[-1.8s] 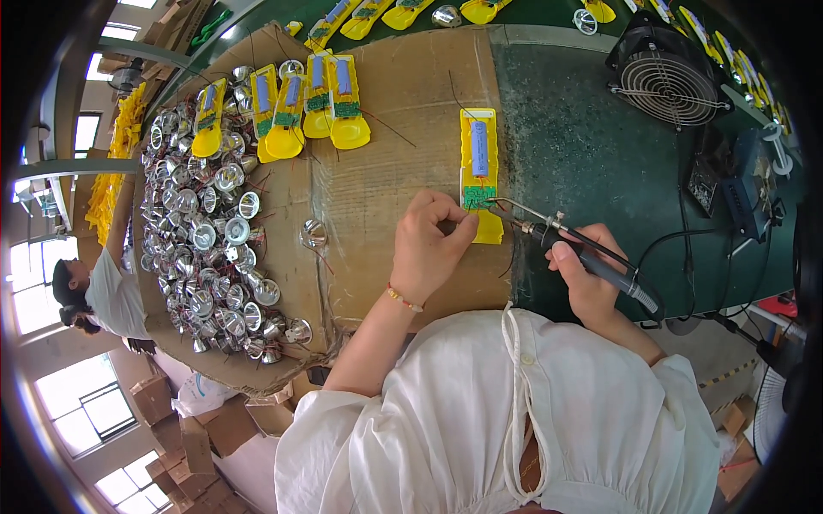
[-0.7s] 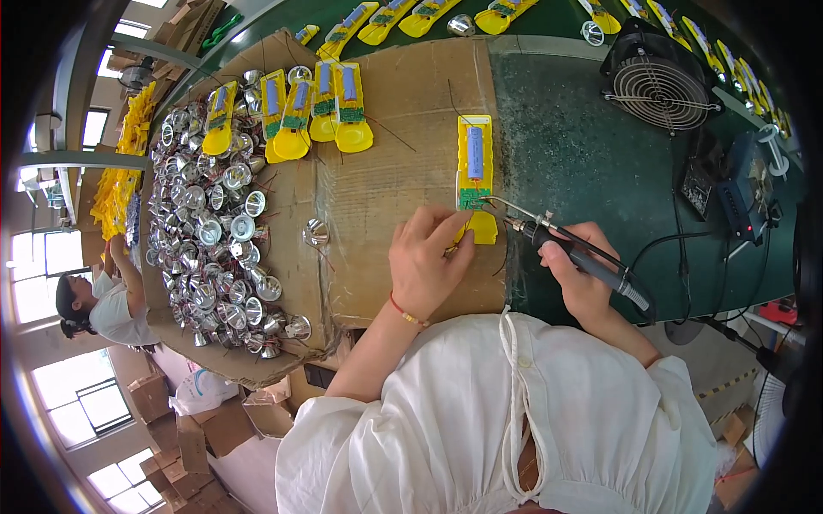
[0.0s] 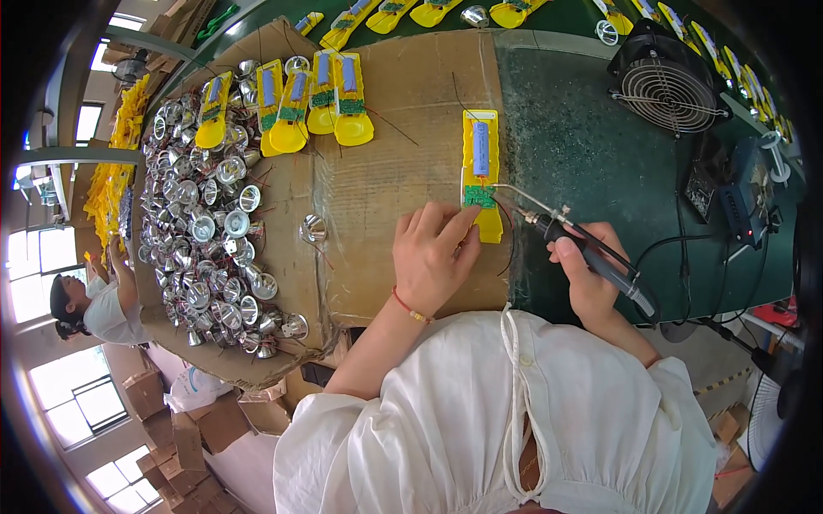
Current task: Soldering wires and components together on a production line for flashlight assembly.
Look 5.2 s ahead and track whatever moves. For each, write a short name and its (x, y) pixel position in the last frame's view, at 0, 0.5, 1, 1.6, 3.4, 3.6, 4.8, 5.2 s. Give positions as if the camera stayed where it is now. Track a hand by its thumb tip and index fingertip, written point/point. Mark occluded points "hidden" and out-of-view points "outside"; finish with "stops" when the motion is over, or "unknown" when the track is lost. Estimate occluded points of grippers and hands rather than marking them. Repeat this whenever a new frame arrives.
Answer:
soldering iron with solder feeder: (585, 251) (599, 253) (610, 251) (611, 247) (632, 237) (630, 234) (582, 252) (570, 245)
yellow flashlight body with battery: (481, 175) (493, 178) (470, 156) (477, 157) (568, 6) stops
left hand: (469, 227)/(474, 208) (469, 205)/(449, 206) (449, 196)/(418, 198) (449, 187)/(413, 190) (334, 233)/(308, 210) (332, 238)/(313, 216) (455, 204)/(448, 210) (455, 201)/(449, 210)
right hand: (556, 239)/(565, 232) (580, 241)/(586, 232) (594, 238)/(598, 233) (596, 238)/(601, 232) (625, 227)/(623, 225) (623, 227)/(621, 220) (555, 240)/(565, 233) (541, 229)/(550, 224)

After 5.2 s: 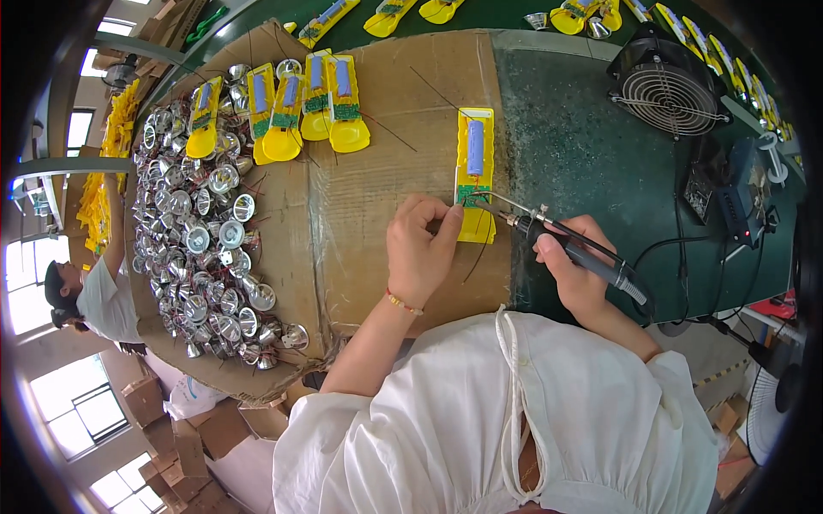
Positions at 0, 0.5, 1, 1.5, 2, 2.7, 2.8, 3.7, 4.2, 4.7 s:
soldering iron with solder feeder: (572, 252) (585, 249) (578, 254) (576, 257) (593, 252) (611, 240) (608, 241) (618, 223) (603, 251) (560, 253)
yellow flashlight body with battery: (475, 175) (475, 175) (475, 175) (475, 175) (475, 175) (539, 16) (534, 5) outside stops
silver reflector cup with wires: hidden hidden hidden hidden hidden (535, 61) (533, 47) (533, 18) stops
left hand: (455, 207)/(449, 217) (456, 205)/(449, 215) (458, 209)/(451, 216) (465, 216)/(457, 221) (462, 213)/(453, 220) (501, 39)/(493, 46) (501, 17)/(492, 25) (355, 200)/(321, 179) (306, 190)/(305, 186) (438, 215)/(433, 221)
right hand: (544, 236)/(551, 230) (558, 239)/(566, 230) (554, 244)/(561, 237) (552, 250)/(560, 242) (571, 241)/(577, 230) (591, 228)/(598, 225) (588, 228)/(595, 226) (608, 214)/(607, 209) (588, 240)/(590, 234) (530, 245)/(541, 237)

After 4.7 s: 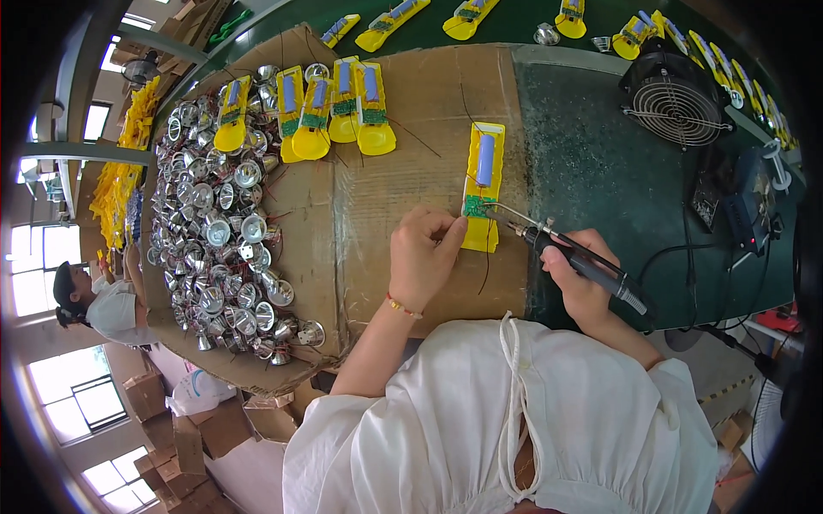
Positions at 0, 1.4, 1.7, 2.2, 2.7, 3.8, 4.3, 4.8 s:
soldering iron with solder feeder: (575, 257) (583, 260) (586, 260) (577, 261) (596, 258) (622, 253) (630, 230) (629, 246)
yellow flashlight body with battery: (471, 15) (471, 15) (471, 15) (471, 15) (471, 15) (420, 20) (483, 142) (476, 172)
left hand: (459, 219)/(454, 225) (474, 232)/(468, 229) (472, 234)/(467, 235) (472, 232)/(467, 233) (471, 230)/(465, 233) (492, 1)/(480, 2) (460, 189)/(454, 195) (261, 197)/(243, 205)
right hand: (546, 248)/(556, 241) (557, 251)/(564, 245) (556, 246)/(564, 242) (552, 254)/(559, 247) (577, 245)/(581, 240) (599, 235)/(603, 234) (623, 221)/(621, 219) (621, 234)/(618, 232)

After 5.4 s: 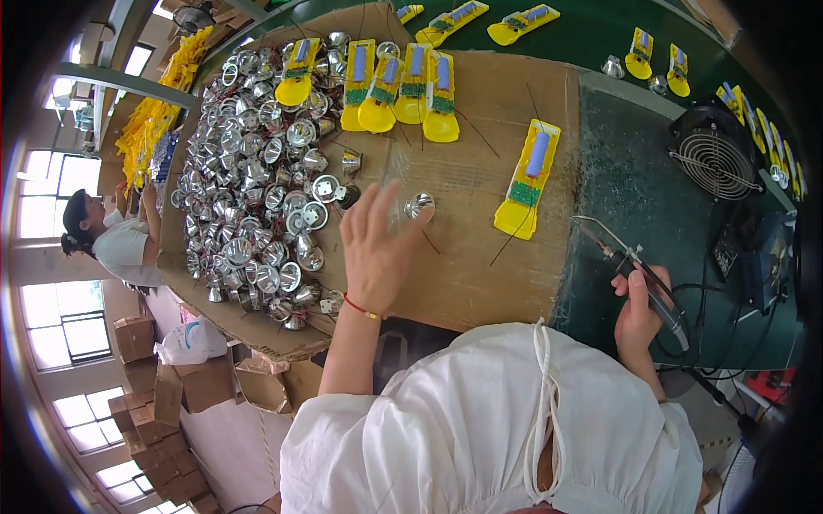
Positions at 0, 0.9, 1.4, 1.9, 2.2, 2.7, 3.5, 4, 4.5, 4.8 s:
soldering iron with solder feeder: (646, 284) (601, 265) (616, 269) (606, 264) (601, 257) (619, 263) (641, 271) (648, 273) (653, 277) (647, 285)
yellow flashlight body with battery: (527, 180) (527, 180) (527, 180) (527, 180) (527, 180) (527, 180) (604, 71) (630, 56) stops
yellow flashlight body with battery: (523, 23) (523, 23) (523, 23) (523, 23) (523, 23) (523, 23) (523, 23) (543, 99) (534, 184) (534, 184)
silver reflector cup with wires: (419, 207) hidden hidden hidden hidden hidden (579, 110) (601, 74) stops
silver reflector cup with wires: (327, 189) (327, 189) (327, 189) (327, 189) (327, 189) (327, 189) (327, 189) (327, 189) (391, 215) (439, 235)
left hand: (408, 230)/(417, 211) (507, 214)/(501, 214) (507, 210)/(499, 213) (506, 204)/(498, 207) (507, 202)/(497, 206) (504, 202)/(494, 206) (576, 75)/(563, 73) (545, 138)/(522, 130) (346, 179)/(333, 177) (440, 216)/(441, 211)
right hand: (636, 269)/(634, 265) (577, 254)/(587, 250) (595, 251)/(602, 247) (582, 250)/(590, 246) (575, 240)/(583, 239) (599, 246)/(606, 244) (628, 256)/(631, 256) (636, 256)/(635, 254) (639, 258)/(640, 255) (633, 265)/(634, 263)

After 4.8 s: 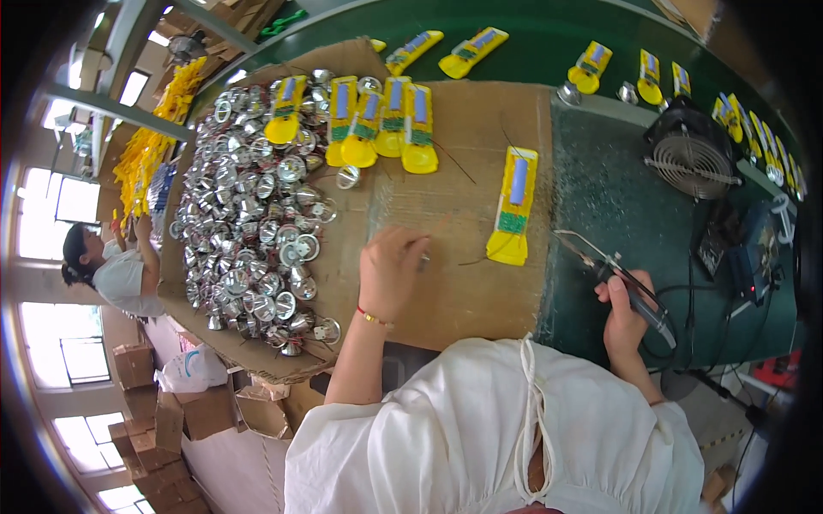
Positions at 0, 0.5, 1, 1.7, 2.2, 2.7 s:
soldering iron with solder feeder: (630, 293) (599, 291) (590, 281) (599, 281) (594, 286) (611, 292)
left hand: (424, 242)/(424, 238) (491, 241)/(484, 244) (490, 232)/(479, 239) (489, 227)/(485, 232) (500, 239)/(494, 241) (492, 239)/(483, 241)
right hand: (614, 275)/(615, 273) (576, 278)/(585, 274) (565, 263)/(570, 259) (580, 265)/(585, 263) (570, 270)/(576, 270) (581, 268)/(585, 268)

